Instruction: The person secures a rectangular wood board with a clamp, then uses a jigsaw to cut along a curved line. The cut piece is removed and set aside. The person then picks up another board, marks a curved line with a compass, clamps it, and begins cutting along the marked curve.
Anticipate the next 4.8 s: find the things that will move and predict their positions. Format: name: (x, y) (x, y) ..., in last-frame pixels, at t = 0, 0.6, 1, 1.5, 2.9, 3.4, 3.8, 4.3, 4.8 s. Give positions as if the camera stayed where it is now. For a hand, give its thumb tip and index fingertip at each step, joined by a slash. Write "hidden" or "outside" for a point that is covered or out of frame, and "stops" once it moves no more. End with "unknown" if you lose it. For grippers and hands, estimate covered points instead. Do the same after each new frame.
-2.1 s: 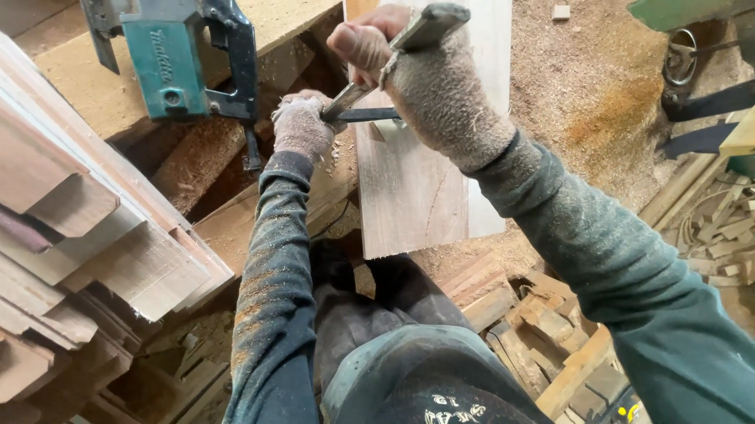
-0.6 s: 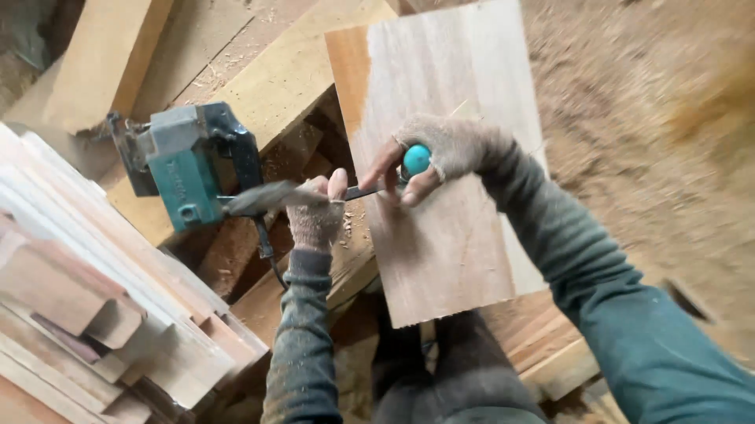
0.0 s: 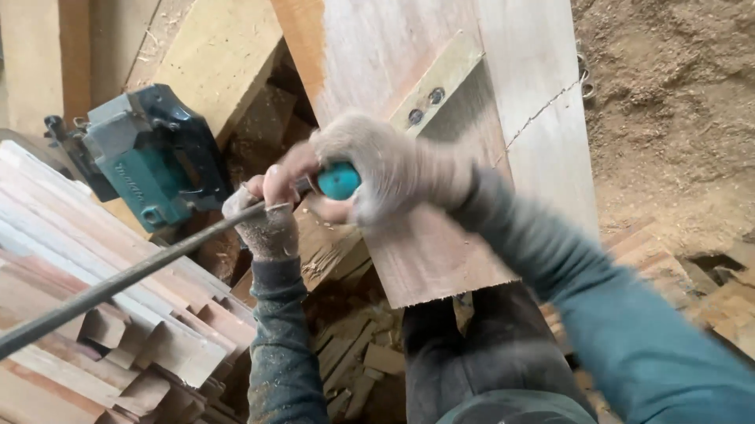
teal Makita jigsaw: (153, 159) (153, 159) (153, 159) (153, 159) (149, 158) (108, 166) (119, 219) (126, 307) (349, 407)
metal bar clamp with teal handle: (321, 185) (313, 184) (310, 184) (313, 175) (339, 175) stops
left hand: (271, 171)/(279, 207) (267, 169)/(263, 213) (267, 177)/(273, 195) (275, 163)/(287, 197) (184, 155)/(215, 163) (149, 179)/(165, 183) (152, 229)/(169, 231) (189, 316)/(194, 318) (388, 418)/(393, 399)
right hand: (301, 196)/(269, 182) (301, 145)/(290, 124) (295, 206)/(253, 198) (299, 202)/(239, 164) (487, 354)/(496, 340) (509, 366)/(520, 365) (522, 369)/(534, 371) (573, 351)/(574, 320) (746, 327)/(730, 295)

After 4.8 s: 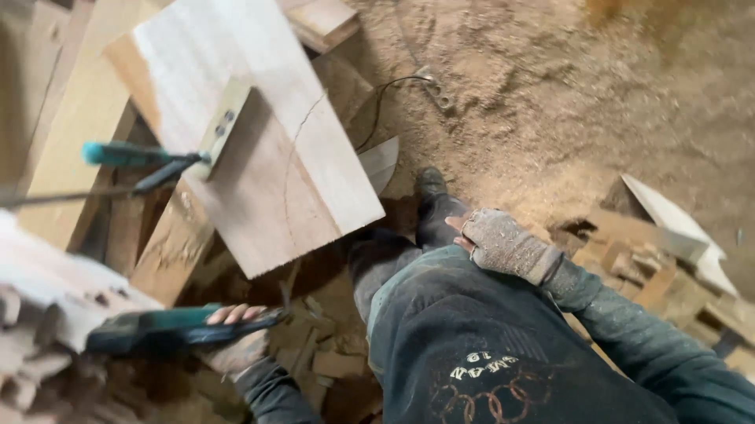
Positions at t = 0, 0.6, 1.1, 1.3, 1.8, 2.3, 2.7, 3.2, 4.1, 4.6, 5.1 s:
teal Makita jigsaw: (171, 330) (289, 328) (238, 220) (254, 131) (337, 24) (327, 41) outside (335, 15) (317, 54) stops
left hand: (202, 336)/(207, 322) (347, 328)/(349, 319) (405, 180)/(401, 177) (425, 130)/(410, 124) (337, 91)/(331, 100) (332, 88)/(339, 97) (341, 93)/(326, 88) (341, 136)/(328, 143) (318, 98)/(324, 105) stops
right hand: (455, 240)/(446, 220) (331, 354)/(310, 307) (315, 223)/(295, 210) (355, 117)/(317, 118) outside (390, 1)/(365, 6) outside outside (379, 15)/(360, 18) (374, 16)/(362, 21) (378, 16)/(368, 16)

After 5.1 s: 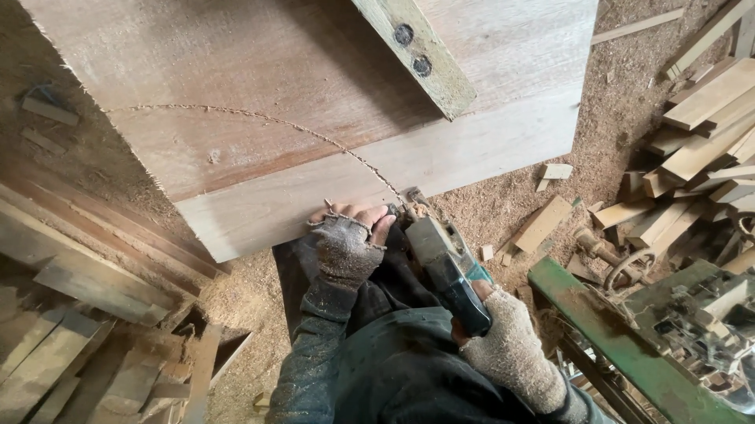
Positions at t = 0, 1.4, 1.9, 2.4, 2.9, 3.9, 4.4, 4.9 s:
teal Makita jigsaw: (446, 266) (443, 262) (443, 258) (444, 256) (444, 253) (440, 248) (436, 245) (433, 239)
left hand: (392, 214)/(383, 211) (388, 211)/(378, 208) (387, 208)/(377, 203) (384, 205)/(375, 204) (382, 204)/(373, 202) (377, 197)/(369, 197) (372, 195)/(365, 194) (365, 189)/(360, 191)
right hand: (459, 323)/(461, 306) (458, 317)/(465, 306) (456, 315)/(464, 301) (460, 313)/(463, 292) (458, 309)/(466, 295) (457, 305)/(465, 295) (455, 302)/(459, 287) (451, 298)/(456, 276)

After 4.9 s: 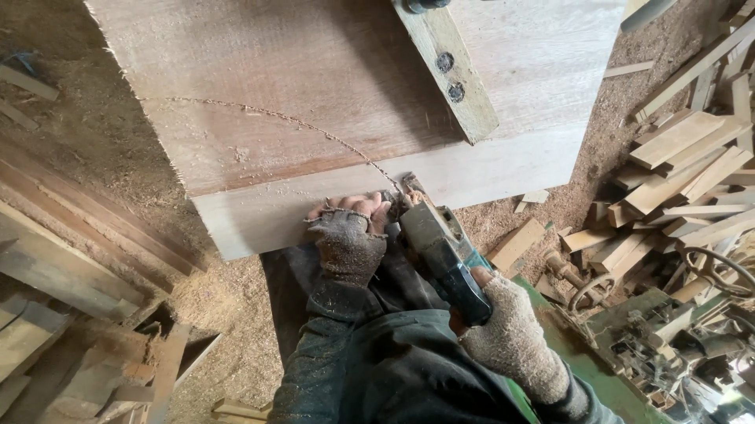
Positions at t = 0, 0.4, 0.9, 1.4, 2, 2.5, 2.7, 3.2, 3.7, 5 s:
teal Makita jigsaw: (442, 253) (447, 252) (444, 248) (445, 244) (441, 240) (438, 236) (437, 235) (434, 232) (433, 229) (428, 223)
left hand: (384, 200)/(377, 200) (387, 202)/(381, 207) (383, 197)/(376, 202) (379, 196)/(374, 194) (378, 192)/(368, 193) (373, 189)/(365, 192) (371, 186)/(363, 188) (367, 183)/(361, 187) (363, 179)/(355, 188) (364, 183)/(351, 181)
right hand: (457, 311)/(462, 290) (463, 311)/(466, 297) (460, 305)/(465, 295) (460, 302)/(465, 291) (459, 298)/(467, 287) (458, 299)/(465, 289) (457, 299)/(463, 285) (457, 294)/(458, 287) (458, 294)/(456, 286) (451, 285)/(457, 278)

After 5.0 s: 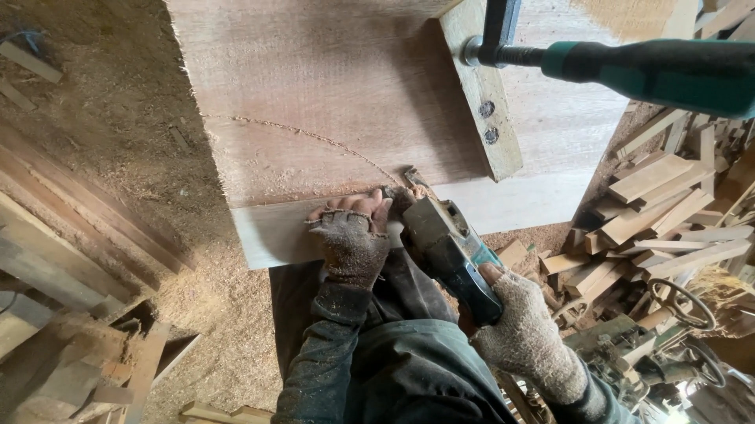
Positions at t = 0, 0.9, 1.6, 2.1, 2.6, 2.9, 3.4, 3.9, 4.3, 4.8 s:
teal Makita jigsaw: (451, 250) (452, 249) (451, 243) (449, 240) (447, 236) (448, 237) (453, 243) (445, 230) stops
left hand: (394, 207)/(379, 202) (387, 199)/(380, 206) (386, 199)/(378, 201) (380, 194)/(375, 199) (381, 195)/(373, 194) (379, 195)/(372, 194) (390, 201)/(380, 205) (373, 190)/(367, 199) (369, 186)/(366, 194) (365, 183)/(362, 196)
right hand: (469, 310)/(475, 303) (474, 309)/(476, 301) (474, 304)/(477, 287) (475, 301)/(479, 288) (470, 293)/(477, 289) (473, 292)/(475, 271) (480, 301)/(479, 288) (472, 288)/(479, 283) (469, 289)/(470, 288) (468, 287)/(468, 282)

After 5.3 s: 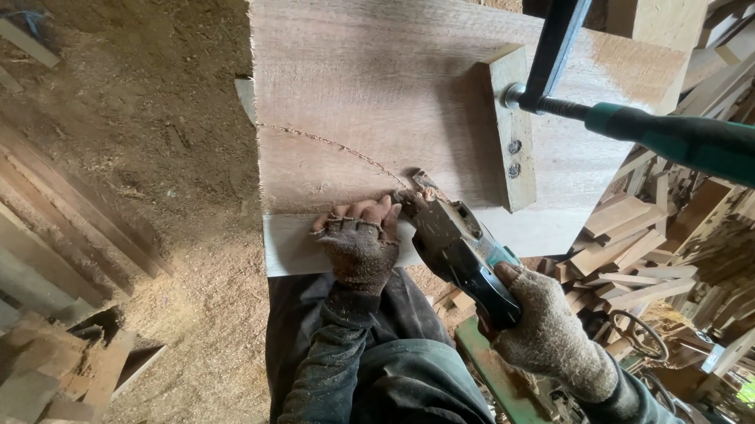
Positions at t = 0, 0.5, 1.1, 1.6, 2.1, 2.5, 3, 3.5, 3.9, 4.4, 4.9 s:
teal Makita jigsaw: (462, 250) (461, 248) (457, 245) (466, 251) (459, 243) (457, 241) (458, 237) (463, 244) (457, 237) (453, 234) (452, 232)
left hand: (395, 202)/(388, 213) (394, 198)/(386, 211) (387, 196)/(383, 209) (397, 202)/(390, 217) (389, 194)/(382, 211) (386, 193)/(379, 209) (386, 196)/(379, 209) (391, 199)/(384, 215) (381, 192)/(377, 209) (375, 190)/(371, 208) (371, 188)/(369, 207)
right hand: (491, 314)/(487, 311) (483, 309)/(487, 305) (482, 301)/(485, 301) (490, 306)/(497, 302) (483, 301)/(495, 300) (478, 300)/(491, 297) (481, 298)/(490, 293) (489, 300)/(496, 300) (485, 297)/(487, 289) (481, 290)/(480, 285) (480, 291)/(482, 285)

